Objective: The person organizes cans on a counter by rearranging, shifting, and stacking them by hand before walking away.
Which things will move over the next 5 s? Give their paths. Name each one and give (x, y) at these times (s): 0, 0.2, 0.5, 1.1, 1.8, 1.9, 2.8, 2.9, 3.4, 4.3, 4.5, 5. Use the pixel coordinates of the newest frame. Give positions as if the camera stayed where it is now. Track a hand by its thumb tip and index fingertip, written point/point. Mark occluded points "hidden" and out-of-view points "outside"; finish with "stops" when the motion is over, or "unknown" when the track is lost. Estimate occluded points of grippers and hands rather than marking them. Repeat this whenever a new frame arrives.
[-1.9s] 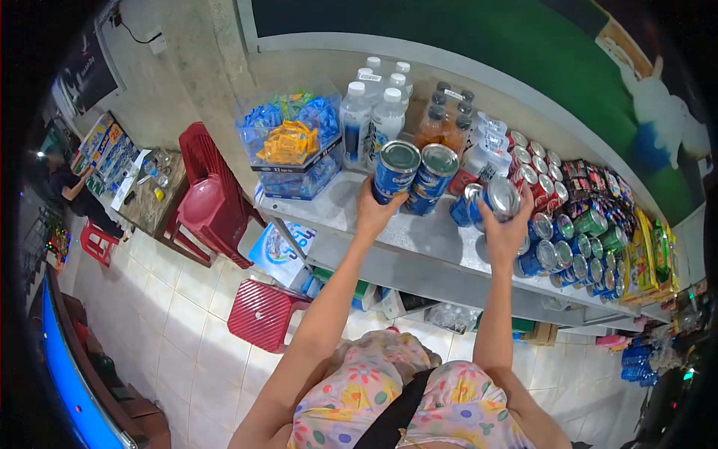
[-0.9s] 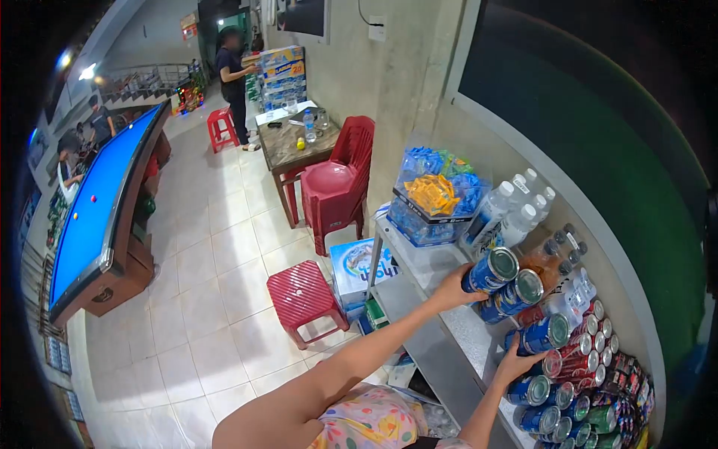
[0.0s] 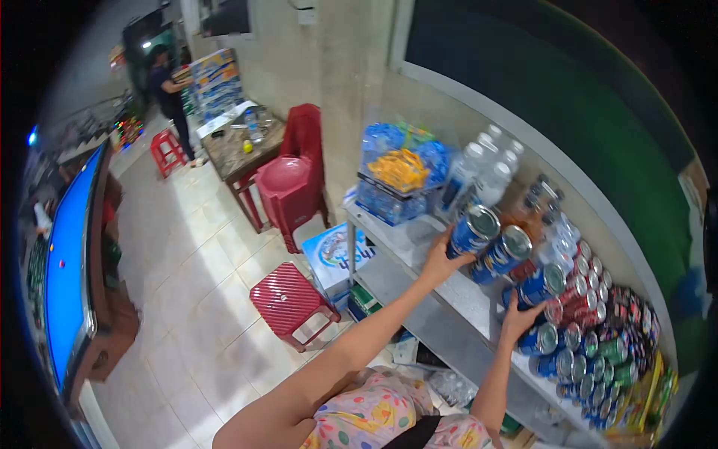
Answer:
blue can with silver lid: (541, 285) (543, 283) (546, 283) (490, 292) (485, 292) (486, 292) (489, 291) (491, 295) (550, 367) stops
left hand: (472, 258)/(451, 224) (472, 258)/(453, 224) (473, 258)/(455, 226) (461, 263)/(445, 229) (231, 239)/(224, 198) (243, 250)/(237, 205) (376, 414)/(476, 263) outside/(557, 325) (584, 394)/(603, 360) (596, 439)/(608, 431) (593, 431)/(607, 421) outside
right hand: (515, 291)/(548, 296) (519, 290)/(552, 297) (531, 279)/(563, 285) (474, 293)/(513, 292) (474, 291)/(513, 291) (474, 290)/(513, 291) (470, 291)/(512, 292) (471, 292)/(512, 292) (505, 380)/(520, 371) outside outside outside

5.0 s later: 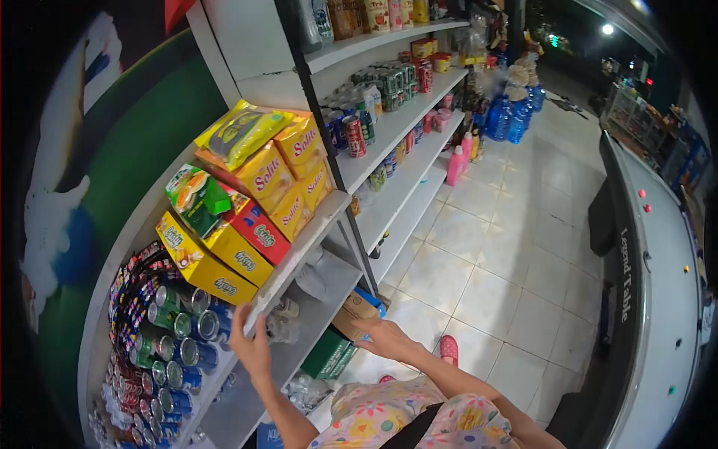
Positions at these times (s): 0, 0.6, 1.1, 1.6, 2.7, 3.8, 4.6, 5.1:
left hand: (260, 316)/(244, 304) (370, 222)/(348, 207) (373, 187)/(359, 179) (402, 176)/(381, 167) (447, 222)/(435, 223) outside outside unknown
right hand: (359, 344)/(355, 323) (425, 255)/(414, 239) (403, 176)/(394, 161) (401, 155)/(389, 137) (396, 162)/(386, 156) (227, 392)/(209, 381) outside outside

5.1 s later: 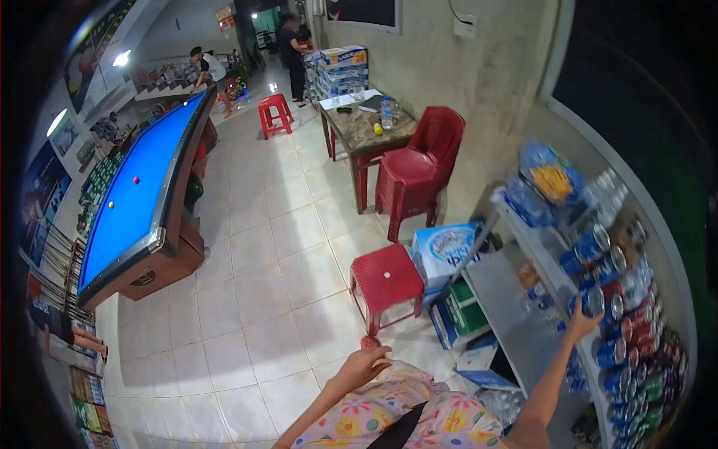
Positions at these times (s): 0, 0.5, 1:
blue can with silver lid: (588, 303) (553, 239) (553, 244)
left hand: (387, 363)/(389, 348) (336, 241)/(337, 228) (301, 176)/(305, 169)
right hand: (580, 293)/(600, 300) (544, 234)/(570, 248) (402, 276)/(413, 278)

